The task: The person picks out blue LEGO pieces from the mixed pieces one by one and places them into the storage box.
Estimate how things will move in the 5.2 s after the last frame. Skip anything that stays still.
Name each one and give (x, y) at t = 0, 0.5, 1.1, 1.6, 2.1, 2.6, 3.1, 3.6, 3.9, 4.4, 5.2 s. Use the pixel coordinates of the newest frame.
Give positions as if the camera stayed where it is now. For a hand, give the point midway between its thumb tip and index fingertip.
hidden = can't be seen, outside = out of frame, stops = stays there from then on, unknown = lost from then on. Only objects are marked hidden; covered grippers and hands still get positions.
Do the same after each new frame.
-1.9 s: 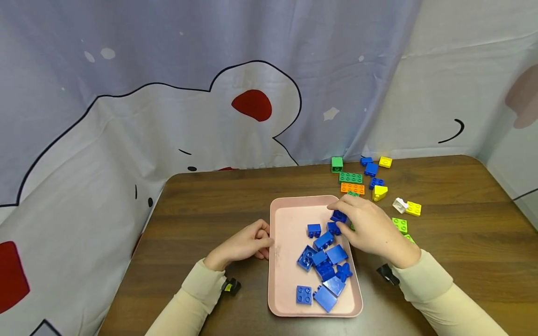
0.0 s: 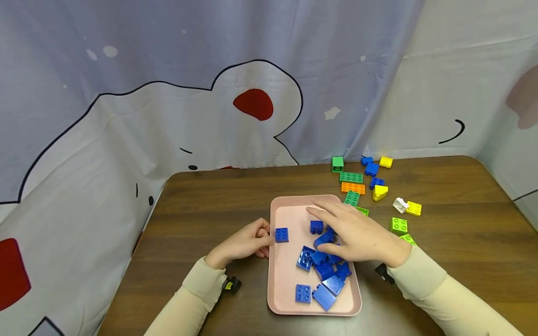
blue square LEGO brick: (377, 183) (377, 183) (377, 183) (377, 183) (374, 187) (377, 186) (373, 190) (352, 212) (340, 220) (324, 238) (302, 236)
right hand: (309, 227) (329, 206) (350, 186) (360, 183) (363, 187) (367, 187) (362, 190) (342, 211) (331, 219) (314, 237) (305, 244)

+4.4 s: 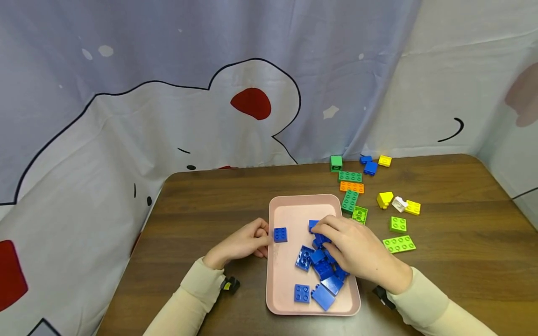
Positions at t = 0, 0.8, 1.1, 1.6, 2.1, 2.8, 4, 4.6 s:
blue square LEGO brick: (323, 238) (300, 236) (295, 231) stops
tall blue LEGO brick: (371, 168) (371, 168) (371, 168) (371, 168) (371, 168) hidden (371, 173) (384, 184)
small blue LEGO brick: (366, 159) (366, 159) (366, 159) (366, 159) (366, 159) (366, 159) (366, 163) (377, 174)
right hand: (313, 237) (303, 244) (304, 244) (306, 242) (326, 217) (353, 179) (361, 175) (373, 186)

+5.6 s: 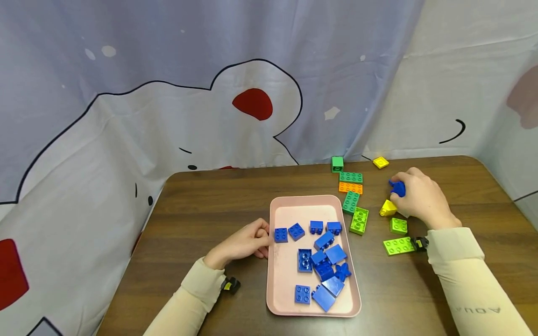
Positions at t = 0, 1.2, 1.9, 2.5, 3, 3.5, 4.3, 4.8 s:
tall blue LEGO brick: (398, 189) (323, 248) (302, 280) (293, 282) (287, 280) stops
right hand: (386, 188) (308, 245) (290, 280) (284, 285) (286, 279) (296, 261) (322, 224) (366, 182)

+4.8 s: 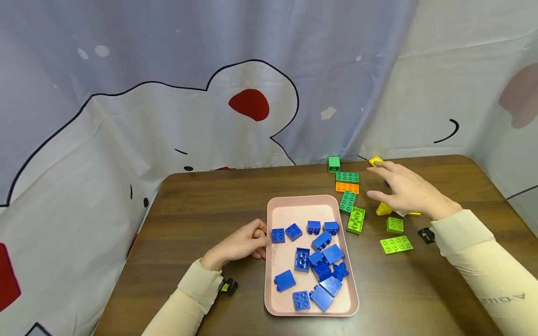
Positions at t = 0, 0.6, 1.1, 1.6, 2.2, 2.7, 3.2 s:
small blue LEGO brick: (391, 182) (392, 183) (395, 185) (382, 188) (339, 217) (316, 232) (303, 239)
right hand: (362, 182) (380, 184) (384, 187) (371, 189) (331, 218) (312, 232) (301, 242)

